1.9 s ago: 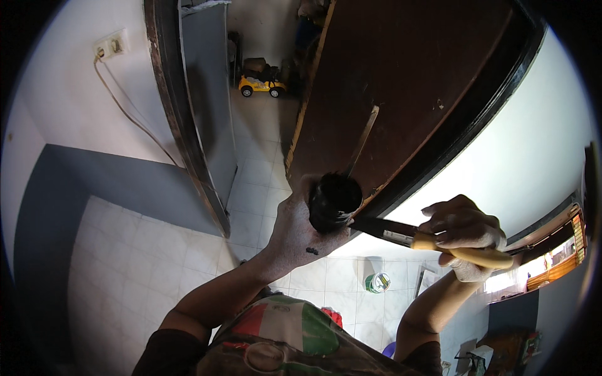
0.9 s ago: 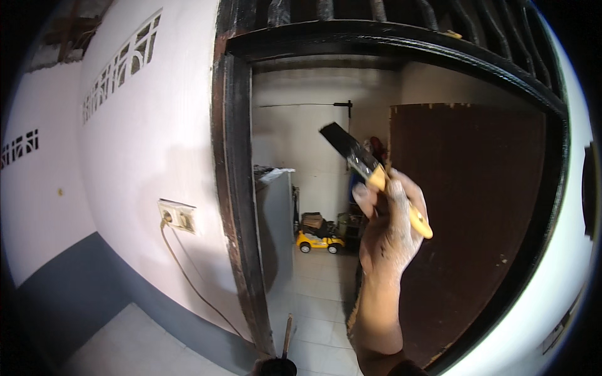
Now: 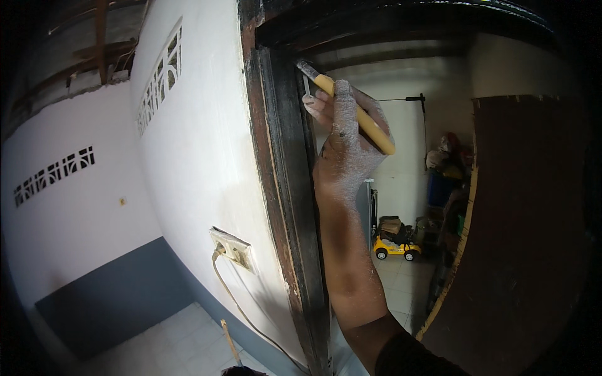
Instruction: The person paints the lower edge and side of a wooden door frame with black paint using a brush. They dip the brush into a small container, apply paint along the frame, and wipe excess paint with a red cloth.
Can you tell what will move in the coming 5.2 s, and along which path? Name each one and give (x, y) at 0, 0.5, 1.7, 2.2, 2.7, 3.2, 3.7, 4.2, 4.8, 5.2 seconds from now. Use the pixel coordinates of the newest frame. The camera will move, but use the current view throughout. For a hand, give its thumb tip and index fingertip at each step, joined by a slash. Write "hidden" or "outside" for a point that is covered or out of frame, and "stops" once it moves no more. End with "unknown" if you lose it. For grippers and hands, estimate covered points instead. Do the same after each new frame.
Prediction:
yellow-handled paintbrush: (334, 91) (336, 93) (352, 82) (349, 81) (368, 82) (406, 73) (529, 99) (460, 90) (473, 101) (338, 94)
small black paint container with stirring stick: (243, 372) (244, 371) (248, 370) (250, 369) (247, 367) hidden hidden hidden (258, 361) (254, 364)
left hand: outside/(262, 375) outside/(258, 372) outside/(255, 367) outside/(256, 366) outside/(258, 367) outside/(254, 366) (278, 373)/(263, 360) (282, 369)/(269, 357) (286, 375)/(260, 358) (268, 371)/(260, 362)
right hand: (340, 85)/(339, 85) (341, 92)/(341, 90) (359, 75)/(355, 75) (354, 74)/(351, 72) (375, 77)/(371, 77) (418, 67)/(408, 67) (547, 114)/(532, 99) (464, 95)/(463, 86) (482, 103)/(474, 96) (338, 90)/(344, 81)

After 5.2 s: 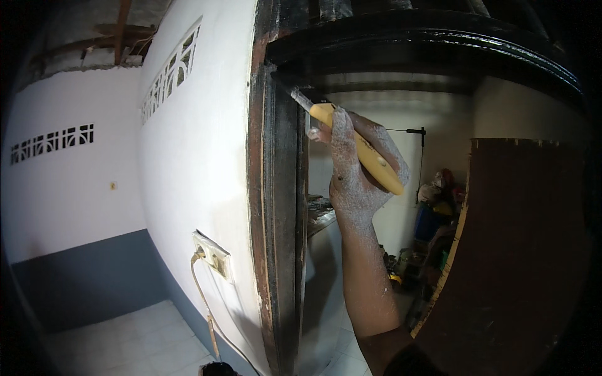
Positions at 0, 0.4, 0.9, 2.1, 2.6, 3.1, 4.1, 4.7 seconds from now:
yellow-handled paintbrush: (334, 122) (332, 112) (333, 113) (277, 78) (285, 88) (287, 76) (301, 55) (292, 81)
small black paint container with stirring stick: (218, 369) (212, 371) (214, 369) (192, 335) (201, 340) (199, 341) (200, 340) (204, 342)
left hand: outside/(224, 369) outside/(216, 366) (218, 372)/(218, 365) (208, 360)/(197, 337) (217, 362)/(207, 339) (214, 364)/(204, 341) (211, 366)/(205, 343) (216, 367)/(208, 344)
right hand: (334, 119)/(342, 110) (334, 104)/(337, 101) (328, 106)/(333, 101) (254, 72)/(274, 56) (268, 84)/(287, 72) (273, 84)/(291, 72) (283, 56)/(298, 48) (290, 95)/(285, 74)

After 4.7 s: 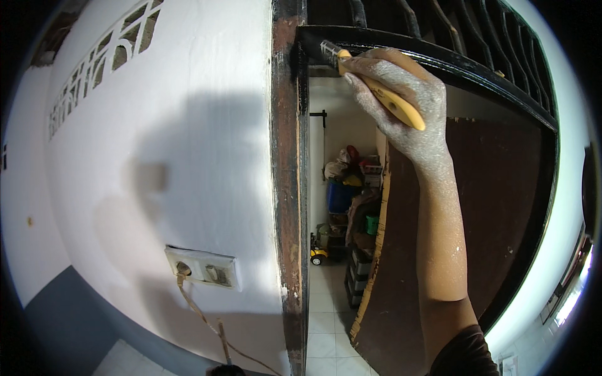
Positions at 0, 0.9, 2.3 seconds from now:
yellow-handled paintbrush: (359, 73) (361, 71) (428, 314)
small black paint container with stirring stick: (227, 370) (225, 375) outside
left hand: outside/(233, 370) outside outside
right hand: (352, 83)/(353, 65) (336, 79)/(343, 67) (436, 313)/(428, 308)

